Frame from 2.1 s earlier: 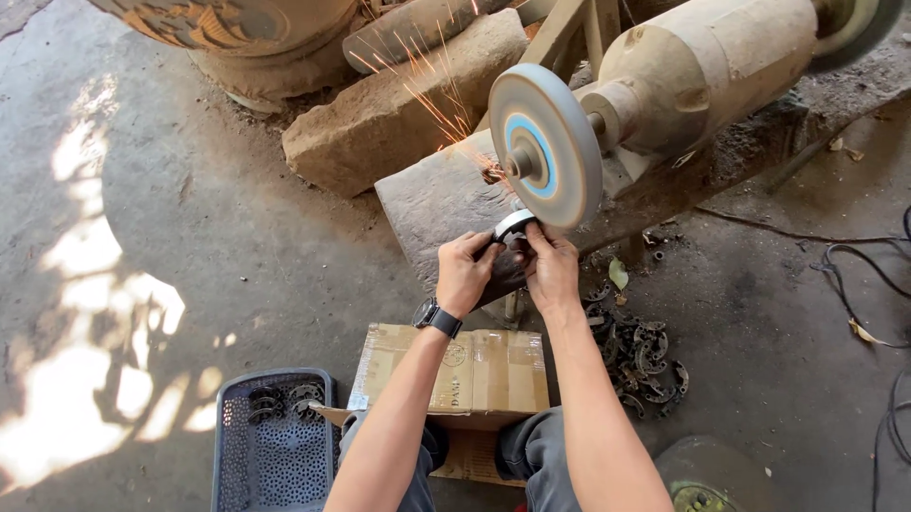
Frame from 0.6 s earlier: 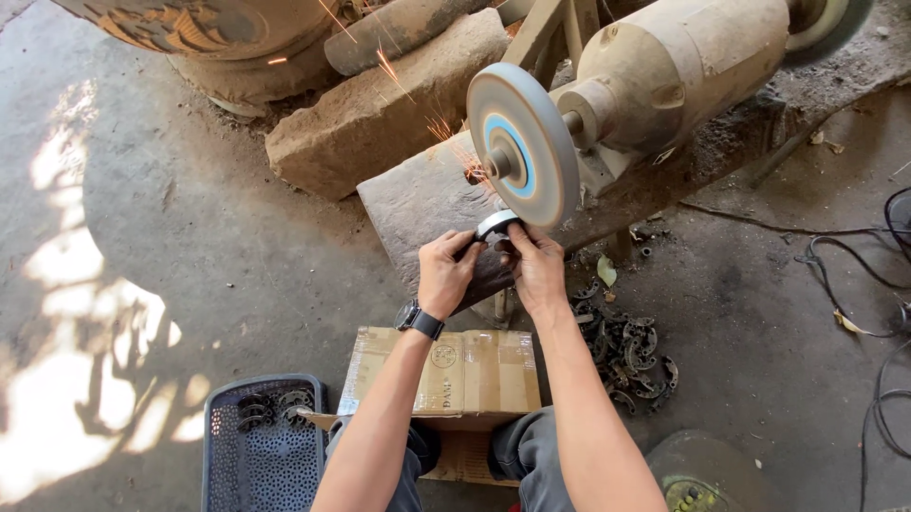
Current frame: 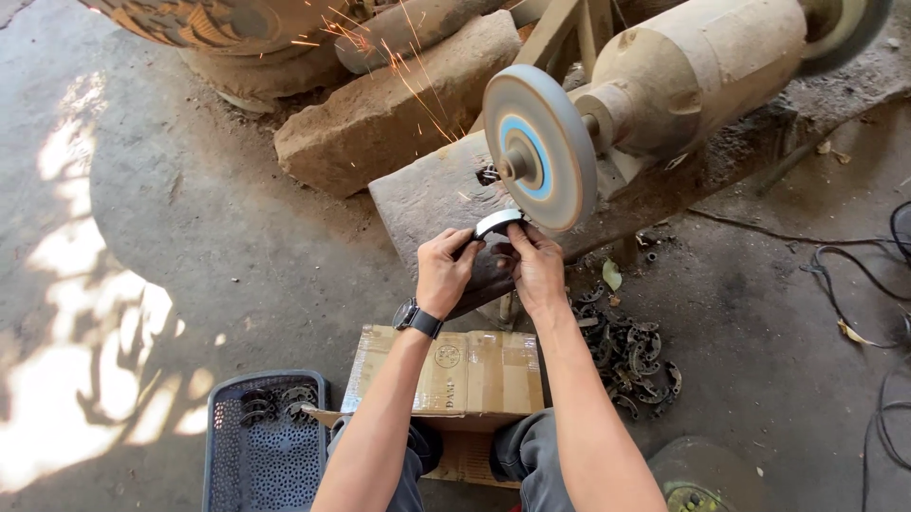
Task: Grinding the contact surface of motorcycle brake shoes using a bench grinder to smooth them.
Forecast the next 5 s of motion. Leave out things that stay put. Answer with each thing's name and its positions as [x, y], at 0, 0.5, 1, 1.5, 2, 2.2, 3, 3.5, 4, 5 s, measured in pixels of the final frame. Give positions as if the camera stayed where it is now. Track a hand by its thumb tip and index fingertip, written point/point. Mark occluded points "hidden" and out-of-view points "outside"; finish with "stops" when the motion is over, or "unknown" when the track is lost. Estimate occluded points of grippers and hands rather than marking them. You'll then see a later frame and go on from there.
curved metal brake shoe: [497, 222] [507, 224] [493, 225] [514, 229] [518, 230] [506, 227] [534, 230] [533, 234] [512, 230] [523, 229]
left hand: [479, 245]/[476, 232] [491, 247]/[487, 233] [474, 243]/[471, 230] [502, 248]/[500, 241] [511, 244]/[507, 234] [487, 247]/[484, 236] [526, 233]/[523, 227] [527, 234]/[523, 226] [489, 246]/[486, 235] [515, 240]/[510, 231]
right hand: [514, 226]/[507, 222] [526, 227]/[518, 221] [510, 232]/[503, 227] [534, 228]/[529, 222] [548, 225]/[542, 220] [523, 231]/[515, 225] [558, 232]/[552, 227] [561, 232]/[556, 222] [527, 234]/[521, 229] [551, 227]/[543, 219]

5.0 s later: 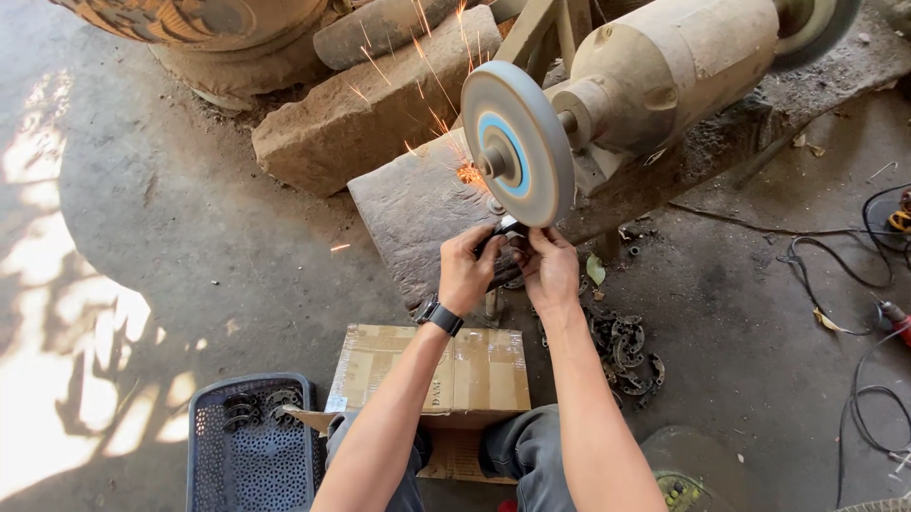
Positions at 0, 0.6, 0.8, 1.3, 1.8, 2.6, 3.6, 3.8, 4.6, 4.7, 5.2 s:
curved metal brake shoe: [508, 228] [506, 223] [491, 222] [517, 228] [519, 231] [513, 226] [497, 224] [494, 223] [536, 231] [536, 231] [510, 232]
left hand: [500, 238]/[495, 229] [501, 236]/[495, 228] [472, 240]/[469, 229] [506, 234]/[500, 226] [509, 232]/[507, 223] [510, 240]/[505, 232] [488, 237]/[484, 227] [484, 242]/[479, 231] [512, 228]/[511, 228] [514, 230]/[510, 228] [499, 246]/[496, 246]
right hand: [535, 224]/[528, 217] [536, 217]/[529, 207] [512, 224]/[503, 215] [546, 218]/[539, 212] [547, 223]/[543, 211] [543, 217]/[537, 209] [526, 220]/[518, 212] [518, 220]/[511, 214] [553, 231]/[540, 230] [553, 231]/[541, 231] [531, 221]/[523, 219]

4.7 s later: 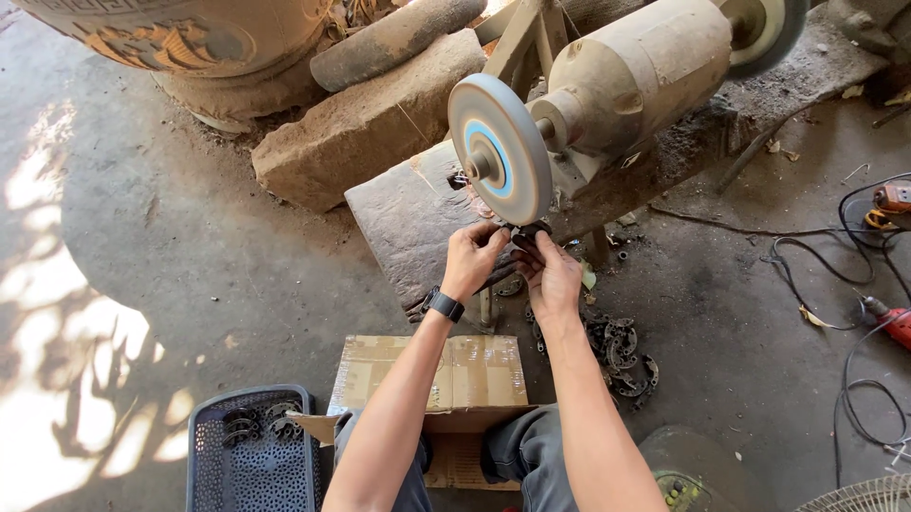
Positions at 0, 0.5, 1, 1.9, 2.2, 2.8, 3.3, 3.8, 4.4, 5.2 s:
curved metal brake shoe: [525, 230] [502, 232] [499, 228] [486, 230] [437, 273] [318, 394] [256, 438] [255, 413] [223, 461] [223, 461]
left hand: [506, 233]/[503, 232] [493, 249]/[490, 249] [469, 243]/[474, 227] [462, 251]/[464, 239] [434, 304]/[435, 285] [346, 418]/[343, 391] [272, 442]/[263, 444] [272, 409]/[265, 413] [271, 338]/[269, 326] [555, 354]/[552, 338]
right hand: [544, 234]/[532, 234] [523, 225]/[515, 223] [515, 230]/[506, 224] [503, 227]/[495, 223] [450, 254]/[438, 256] [337, 361]/[333, 363] [286, 344]/[283, 338] [291, 336]/[289, 331] [365, 327]/[365, 320] [569, 334]/[581, 339]

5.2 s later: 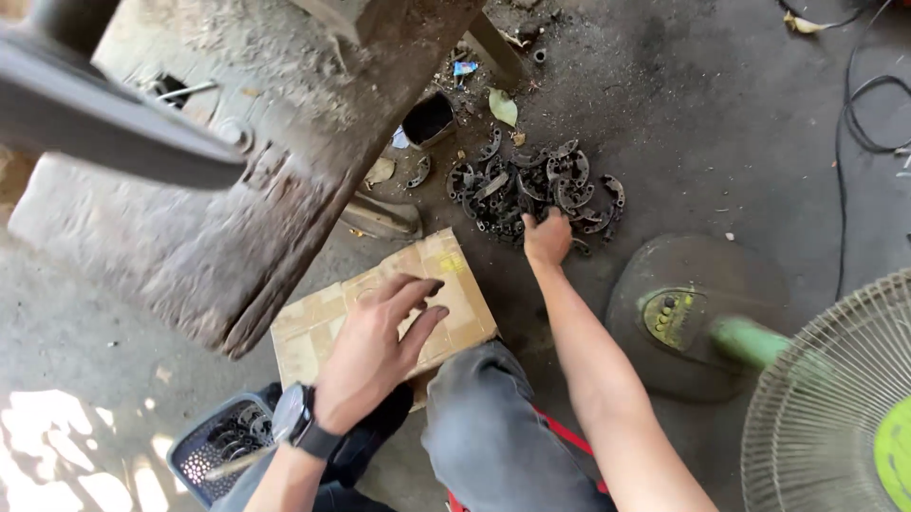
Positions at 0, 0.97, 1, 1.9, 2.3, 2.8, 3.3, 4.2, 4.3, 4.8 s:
curved metal brake shoe: [541, 213] [339, 206] [333, 202] [290, 200] [274, 208] [275, 202] [271, 210] [269, 213] [262, 212] [279, 212]
left hand: [445, 316]/[440, 289] [330, 253]/[333, 249] [321, 249]/[324, 246] [258, 227]/[248, 217] [242, 235]/[232, 225] [256, 237]/[246, 224] [257, 241]/[249, 230] [265, 245]/[254, 230] [257, 250]/[249, 236] [279, 243]/[275, 236]
right hand: [526, 215]/[543, 214] [362, 199]/[347, 181] [358, 195]/[344, 179] [332, 174]/[326, 168] [306, 183]/[299, 175] [307, 182]/[300, 164] [296, 186]/[287, 170] [293, 189]/[284, 172] [285, 191]/[274, 178] [299, 190]/[289, 178]

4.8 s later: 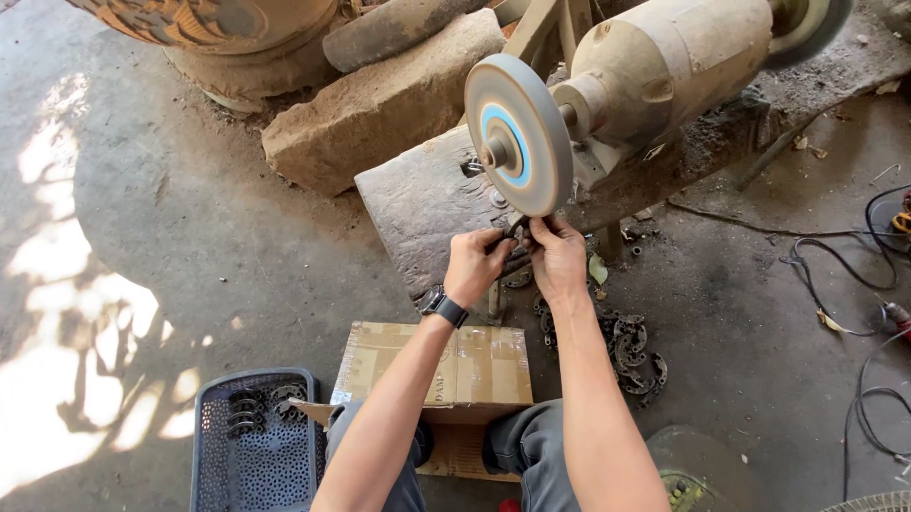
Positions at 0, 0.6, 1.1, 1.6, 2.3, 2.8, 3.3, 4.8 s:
left hand: [510, 241]/[505, 237] [499, 241]/[493, 237] [489, 239]/[484, 234] [493, 245]/[490, 239] [491, 236]/[487, 226] [512, 227]/[509, 221] [518, 224]/[514, 217] [512, 232]/[508, 221]
right hand: [533, 218]/[529, 210] [522, 215]/[517, 209] [514, 217]/[509, 211] [520, 225]/[514, 215] [523, 223]/[519, 214] [547, 226]/[538, 221] stops

